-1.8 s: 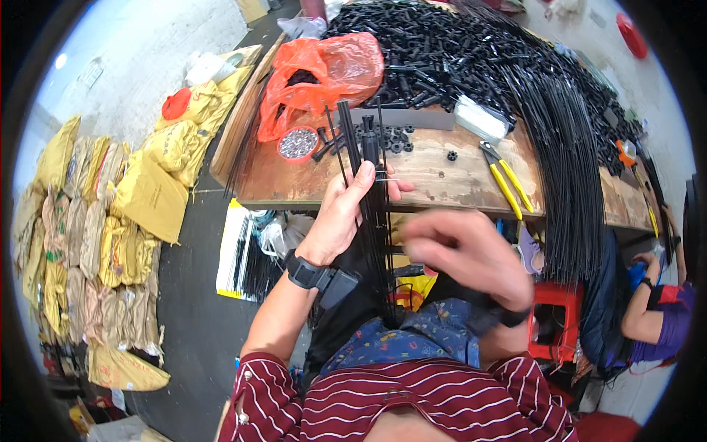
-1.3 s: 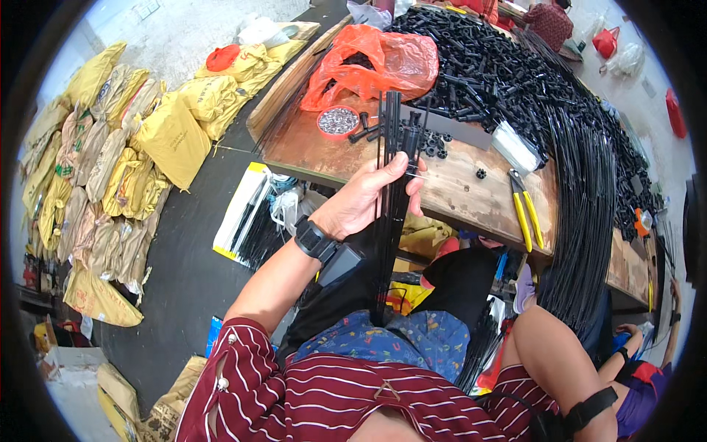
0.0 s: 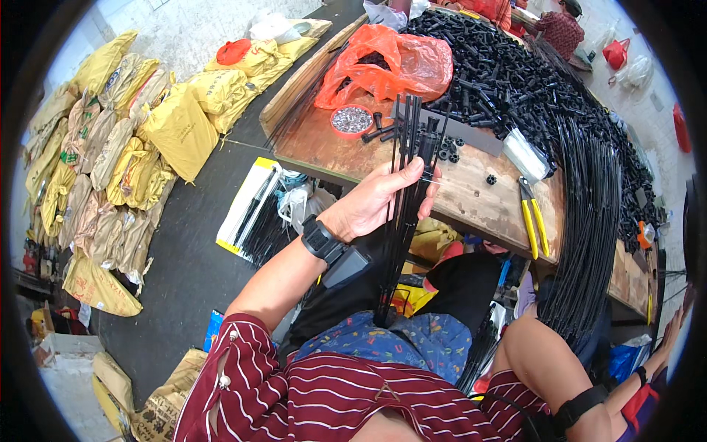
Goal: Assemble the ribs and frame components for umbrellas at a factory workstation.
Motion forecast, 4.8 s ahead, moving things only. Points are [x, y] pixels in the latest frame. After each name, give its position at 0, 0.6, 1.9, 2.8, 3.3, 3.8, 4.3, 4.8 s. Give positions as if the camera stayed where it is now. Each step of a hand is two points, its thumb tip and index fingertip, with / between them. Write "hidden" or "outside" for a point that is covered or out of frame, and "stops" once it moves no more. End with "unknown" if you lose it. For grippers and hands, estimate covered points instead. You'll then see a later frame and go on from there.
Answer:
black umbrella rib bundle with wired runner: [405, 206] [406, 211] [422, 227] [408, 228] [409, 213] [408, 210] [409, 211] [410, 216]
left hand: [417, 159]/[437, 177] [416, 163]/[437, 178] [450, 181]/[464, 186] [438, 171]/[451, 179] [439, 173]/[443, 185] [419, 165]/[433, 175] [424, 167]/[435, 178] [426, 169]/[440, 179]
right hand: [492, 331]/[483, 341] [466, 295]/[456, 304] [453, 211]/[442, 206] [441, 199]/[434, 206] [449, 206]/[456, 202] [438, 193]/[441, 193] [446, 191]/[448, 190] [447, 216]/[449, 215]

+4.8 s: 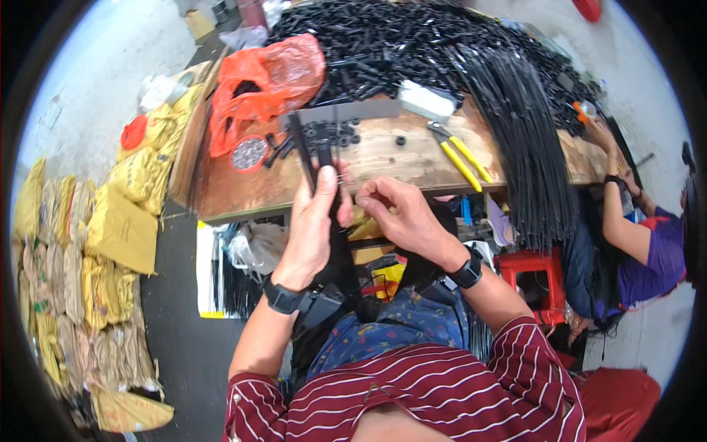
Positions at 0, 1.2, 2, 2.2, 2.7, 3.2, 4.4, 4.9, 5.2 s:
black umbrella rib bundle with wired runner: [334, 217] [348, 213] [349, 210] [346, 212] [341, 213] [340, 213] [344, 216] stops
yellow-handled cutting pliers: [457, 152] [399, 205] [402, 196] [402, 218] [408, 198] [406, 198] [414, 220] [420, 221] [422, 219]
left hand: [326, 167]/[347, 167] [346, 158]/[362, 164] [354, 155]/[366, 161] [352, 160]/[365, 168] [339, 160]/[363, 169] [340, 162]/[362, 172] [352, 171]/[374, 182] [347, 171]/[374, 184] [357, 173]/[376, 184]
right hand: [372, 197]/[374, 195] [399, 204]/[386, 168] [411, 196]/[390, 165] [388, 227]/[379, 201] [402, 211]/[395, 174] [404, 214]/[392, 184] [409, 212]/[398, 242] [407, 219]/[418, 244] [408, 225]/[423, 242]

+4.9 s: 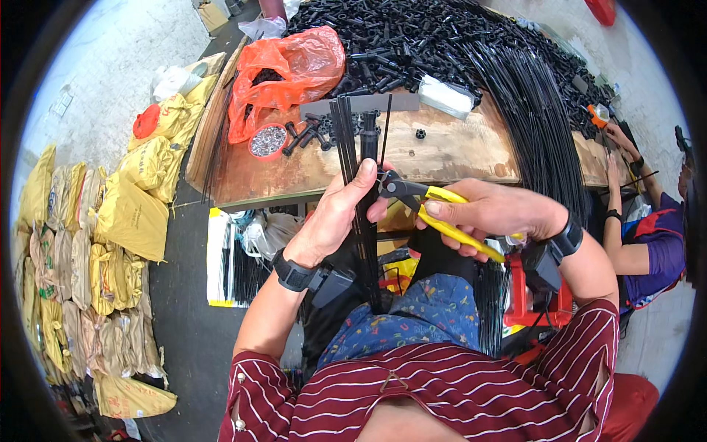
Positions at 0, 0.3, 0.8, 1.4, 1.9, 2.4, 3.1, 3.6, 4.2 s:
yellow-handled cutting pliers: [440, 210] [440, 209] [447, 201] [441, 210] [441, 205] [411, 221] [425, 219] [426, 206] [419, 182]
left hand: [368, 160]/[393, 174] [377, 162]/[395, 174] [386, 161]/[400, 163] [384, 164]/[396, 174] [378, 163]/[401, 177] [376, 164]/[397, 177] [364, 156]/[392, 157] [363, 155]/[378, 164] [350, 143]/[364, 166]
right hand: [426, 209]/[435, 234] [426, 215]/[440, 232] [443, 213]/[434, 187] [432, 222]/[426, 209] [438, 207]/[429, 217] [405, 225]/[395, 211] [415, 237]/[399, 229] [431, 235]/[424, 185] [437, 212]/[426, 160]

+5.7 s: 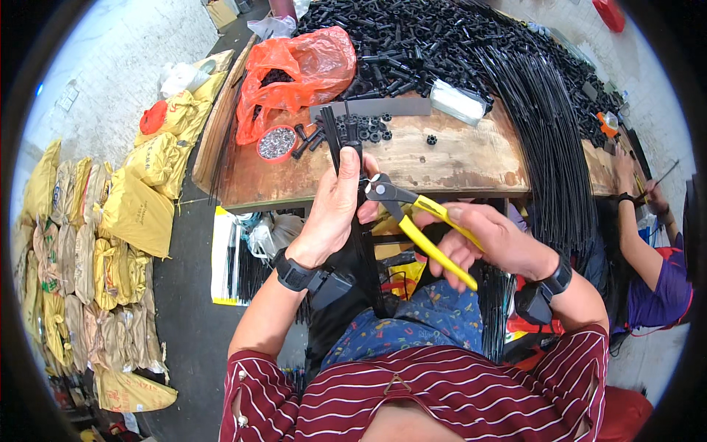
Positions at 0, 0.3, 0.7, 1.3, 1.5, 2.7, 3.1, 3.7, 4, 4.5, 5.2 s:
black umbrella rib bundle with wired runner: [355, 212] [355, 211] [357, 212] [359, 210] [358, 209] [360, 211] [359, 210] [365, 211] [362, 212] [362, 214] [264, 257]
yellow-handled cutting pliers: [424, 220] [422, 200] [420, 212] [420, 222] [419, 222] [410, 232] [419, 211] [422, 224] [421, 223] [417, 229] [472, 151]
left hand: [353, 149]/[375, 175] [351, 146]/[373, 170] [358, 146]/[378, 170] [352, 144]/[385, 174] [355, 145]/[388, 179] [359, 147]/[389, 182] [358, 142]/[382, 172] [371, 148]/[392, 179] [366, 148]/[392, 180] [369, 151]/[392, 184] [240, 199]/[270, 216]
right hand: [443, 236]/[424, 211] [441, 232]/[440, 178] [430, 251]/[420, 213] [434, 238]/[417, 258] [440, 223]/[416, 250] [423, 248]/[398, 249] [431, 247]/[433, 196] [437, 237]/[412, 247] [446, 226]/[413, 233] [435, 235]/[401, 251] [471, 179]/[476, 177]

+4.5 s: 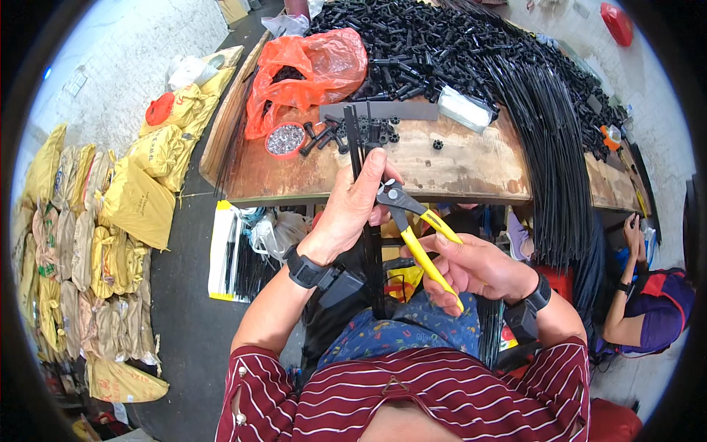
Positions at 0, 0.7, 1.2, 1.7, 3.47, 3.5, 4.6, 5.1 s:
black umbrella rib bundle with wired runner: [368, 212] [267, 251] [283, 230] [281, 225] [327, 226] [329, 226] [336, 224] [336, 221]
yellow-handled cutting pliers: [421, 230] [477, 156] [299, 119] [288, 129] [360, 139] [359, 140] [362, 143] [355, 151]
left hand: [378, 150]/[398, 184] [246, 191]/[276, 210] [262, 177]/[285, 195] [262, 180]/[286, 196] [304, 155]/[340, 165] [306, 154]/[342, 165] [336, 156]/[351, 167] [327, 151]/[350, 166]
right hand: [439, 237]/[404, 251] [475, 184]/[480, 182] [312, 139]/[315, 124] [301, 140]/[301, 125] [341, 174]/[340, 156] [341, 177]/[338, 158] [353, 176]/[353, 157] [353, 168]/[357, 149]

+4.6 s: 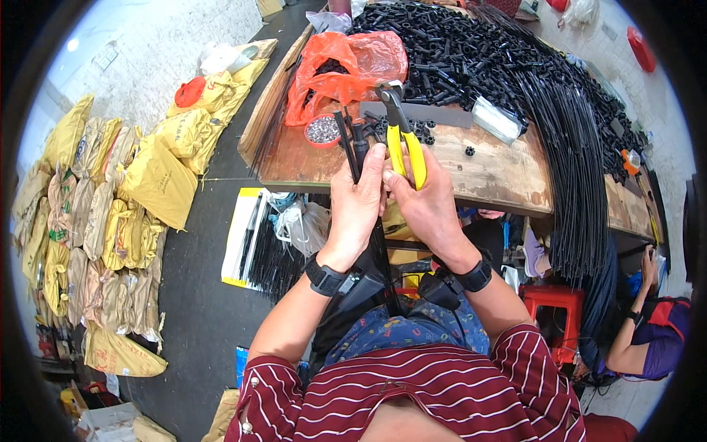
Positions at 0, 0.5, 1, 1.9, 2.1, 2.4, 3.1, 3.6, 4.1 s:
black umbrella rib bundle with wired runner: [371, 214] [372, 211] [363, 210] [348, 217] [348, 217] [351, 214] [361, 213] stops
yellow-handled cutting pliers: [403, 140] [397, 146] [394, 150] [386, 142] [388, 140] [407, 190] [415, 205] stops
left hand: [378, 149]/[390, 162] [371, 144]/[388, 161] [351, 143]/[382, 164] [329, 150]/[355, 170] [329, 150]/[357, 170] [328, 150]/[364, 171] [355, 149]/[376, 173] [357, 151]/[376, 174] [350, 150]/[375, 175]
right hand: [392, 170]/[393, 153] [393, 162]/[400, 144] [377, 173]/[378, 155] [392, 158]/[394, 143] [391, 156]/[396, 142] [412, 189]/[406, 205] [426, 205]/[409, 211] [424, 210]/[413, 220] [415, 216]/[417, 235]

